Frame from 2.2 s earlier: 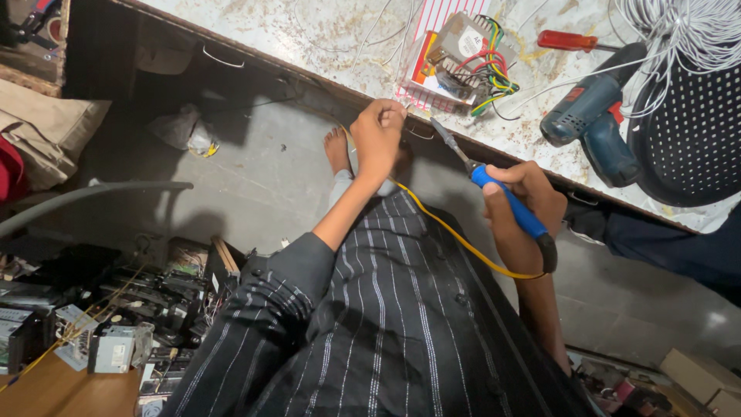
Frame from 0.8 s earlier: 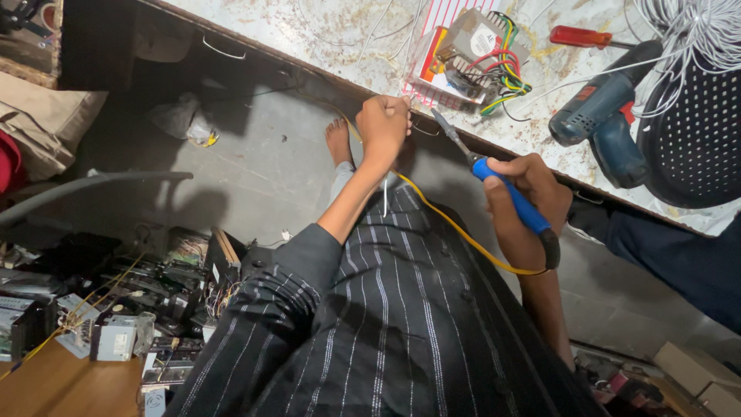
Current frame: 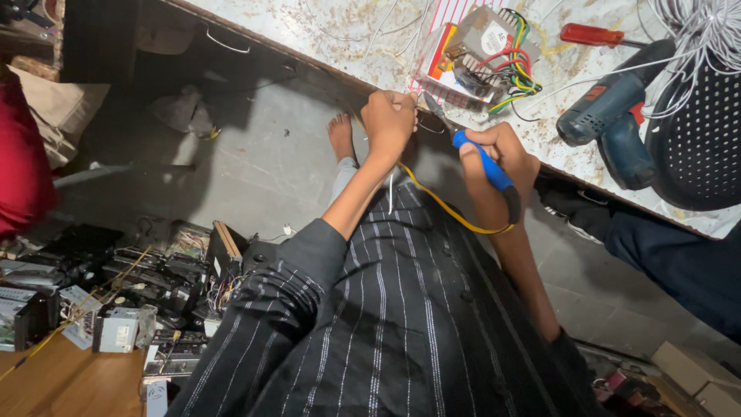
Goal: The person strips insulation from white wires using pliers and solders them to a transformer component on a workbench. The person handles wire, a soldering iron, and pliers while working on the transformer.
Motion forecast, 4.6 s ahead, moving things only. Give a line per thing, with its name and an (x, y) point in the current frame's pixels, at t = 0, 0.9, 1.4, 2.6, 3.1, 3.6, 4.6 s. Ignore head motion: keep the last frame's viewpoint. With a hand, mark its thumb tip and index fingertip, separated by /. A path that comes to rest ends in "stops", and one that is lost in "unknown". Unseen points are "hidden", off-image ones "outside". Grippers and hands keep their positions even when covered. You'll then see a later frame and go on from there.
blue-handled soldering iron: (472, 152) (468, 145) (476, 153) (490, 166) stops
short white wire: (395, 158) (396, 158) (397, 158) (396, 157) (397, 156) (389, 188) hidden
short white wire: hidden hidden hidden (389, 118) (389, 115) (379, 110) (370, 103)
left hand: (414, 92)/(414, 109) (414, 91)/(415, 107) (415, 91)/(416, 109) (410, 88)/(410, 105) (405, 84)/(408, 97) (394, 86)/(388, 87) (386, 85)/(380, 91)
right hand: (468, 142)/(472, 142) (463, 136)/(465, 134) (471, 144)/(475, 144) (484, 158)/(487, 154) stops

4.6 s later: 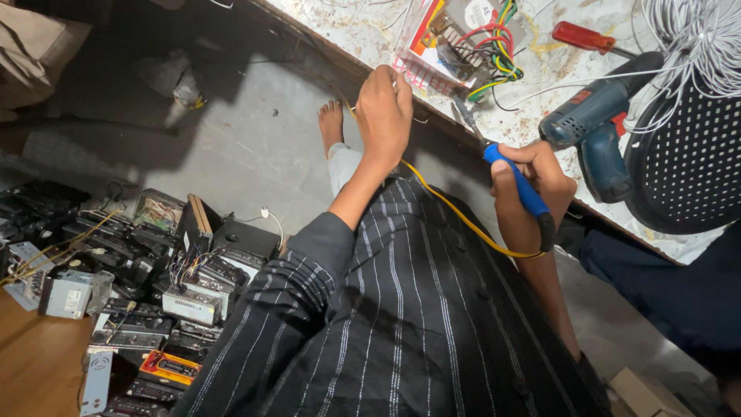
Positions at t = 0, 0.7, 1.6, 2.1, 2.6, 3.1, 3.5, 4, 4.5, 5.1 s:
blue-handled soldering iron: (505, 168) (501, 163) (496, 166) (398, 64) (393, 60) (400, 62) (478, 157) (461, 137) (457, 133) (454, 132)
left hand: (402, 76)/(394, 82) (401, 78)/(395, 80) (403, 76)/(402, 78) (409, 94)/(409, 73) (412, 96)/(411, 69) (421, 100)/(415, 83) (408, 85)/(406, 87) stops
right hand: (499, 159)/(502, 156) (496, 154)/(499, 151) (489, 162)/(495, 155) (391, 50)/(398, 45) (387, 49)/(394, 48) (393, 50)/(400, 49) (471, 150)/(478, 145) (457, 130)/(462, 129) (452, 125)/(455, 125) (450, 125)/(454, 124)

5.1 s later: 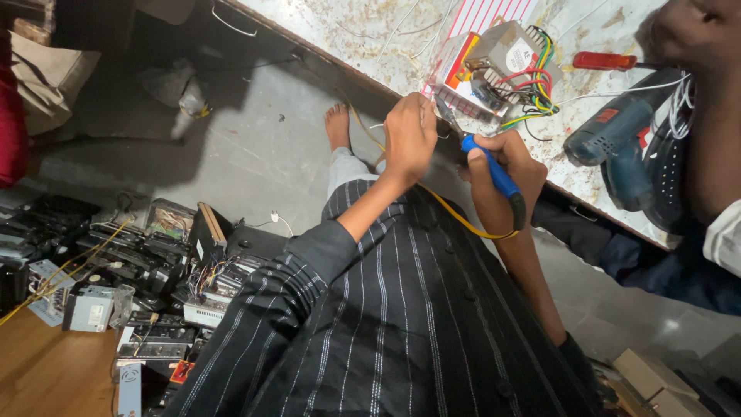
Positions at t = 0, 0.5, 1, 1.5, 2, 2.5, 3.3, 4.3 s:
blue-handled soldering iron: (479, 154) (480, 155) (487, 164) (494, 174) (502, 185) (519, 200) (542, 192) (411, 95)
left hand: (429, 104)/(426, 105) (428, 104)/(425, 106) (429, 104)/(426, 106) (428, 104)/(424, 107) (428, 104)/(423, 105) (372, 68)/(366, 70) outside (294, 72)/(300, 75)
right hand: (475, 147)/(479, 146) (475, 149)/(479, 147) (483, 158)/(488, 156) (489, 166)/(494, 167) (494, 177)/(500, 174) (513, 195)/(518, 186) (538, 186)/(540, 179) (404, 86)/(410, 83)

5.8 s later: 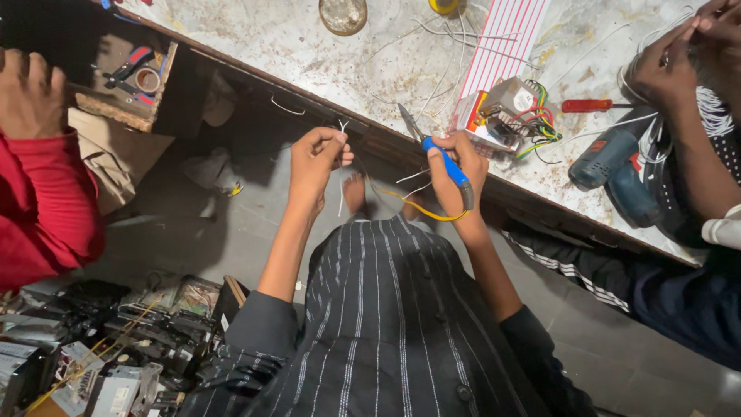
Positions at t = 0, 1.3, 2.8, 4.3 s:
blue-handled soldering iron: (440, 156) (517, 210) (491, 176) (492, 177)
short white wire: (343, 166) (396, 164) stops
left hand: (343, 136)/(346, 137) (426, 144)/(421, 147) stops
right hand: (435, 148)/(437, 145) (511, 204)/(513, 200) (487, 170)/(489, 168) (489, 170)/(492, 168)

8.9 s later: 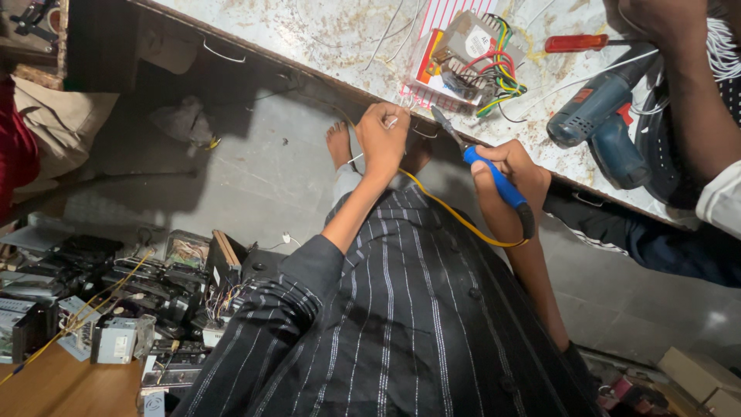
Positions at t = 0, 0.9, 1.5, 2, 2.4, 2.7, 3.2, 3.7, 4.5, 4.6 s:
blue-handled soldering iron: (483, 166) (485, 164) (483, 165) (480, 164) (481, 162) (479, 160) (480, 163) (483, 167) (378, 112) (353, 97)
short white wire: (376, 138) (377, 138) (384, 123) (375, 115) (373, 122) (370, 124) (372, 125) (372, 128) (367, 123) (361, 121)
left hand: (406, 109)/(401, 113) (406, 109)/(401, 113) (396, 113)/(396, 113) (397, 111)/(401, 115) (393, 112)/(394, 117) (391, 112)/(394, 115) (397, 111)/(395, 118) (396, 110)/(396, 119) (383, 107)/(384, 115) (390, 103)/(390, 109)
right hand: (479, 160)/(482, 156) (481, 159)/(483, 154) (478, 159)/(483, 155) (474, 157)/(477, 154) (473, 155)/(479, 152) (472, 154)/(478, 151) (471, 156)/(478, 154) (474, 160)/(480, 157) (369, 109)/(373, 102) (347, 94)/(350, 84)

